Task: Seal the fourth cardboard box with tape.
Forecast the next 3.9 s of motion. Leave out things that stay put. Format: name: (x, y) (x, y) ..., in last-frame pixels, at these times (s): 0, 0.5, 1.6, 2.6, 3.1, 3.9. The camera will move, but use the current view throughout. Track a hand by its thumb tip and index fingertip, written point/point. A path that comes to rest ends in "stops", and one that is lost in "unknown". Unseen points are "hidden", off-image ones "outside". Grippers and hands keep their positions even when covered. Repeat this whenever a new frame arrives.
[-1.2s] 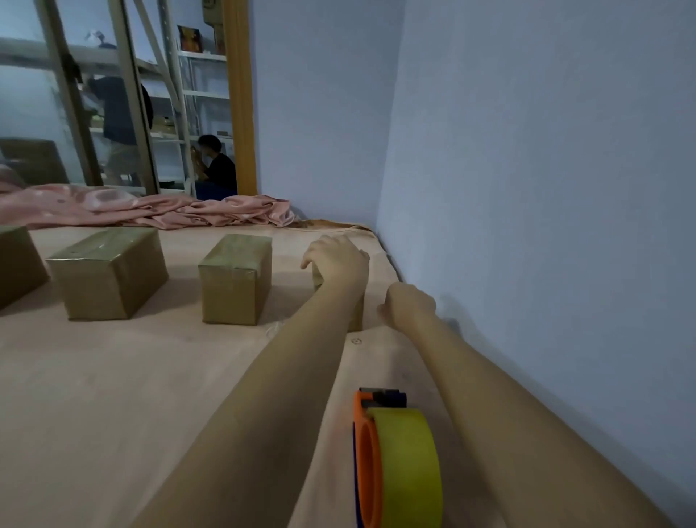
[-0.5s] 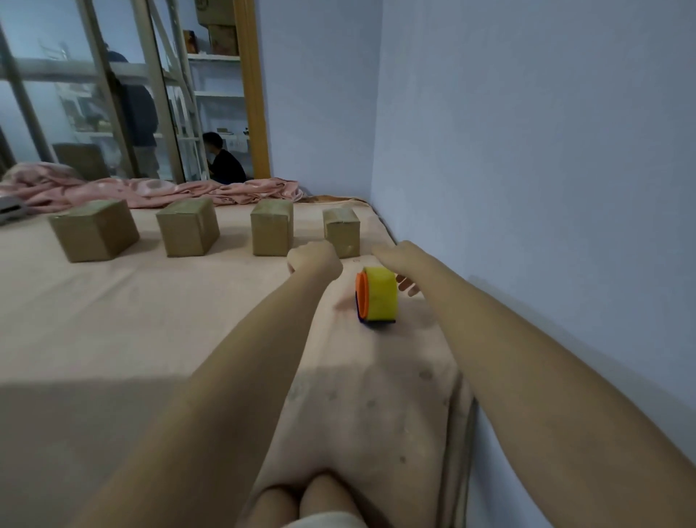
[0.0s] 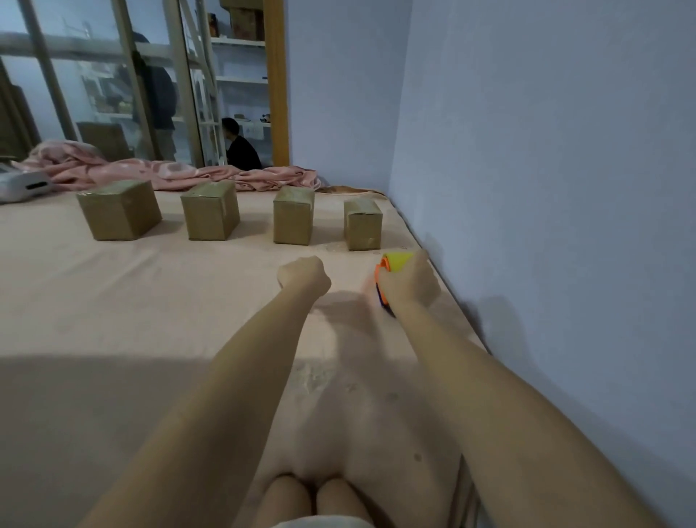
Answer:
orange and blue tape dispenser with yellow tape: (394, 278) (313, 202) (112, 207) outside outside (14, 191)
left hand: (309, 279)/(313, 287) (277, 245)/(277, 252) (67, 265)/(72, 267) outside outside outside
right hand: (384, 265)/(413, 259) (299, 190)/(325, 180) (91, 184)/(129, 185) outside outside outside/(21, 175)

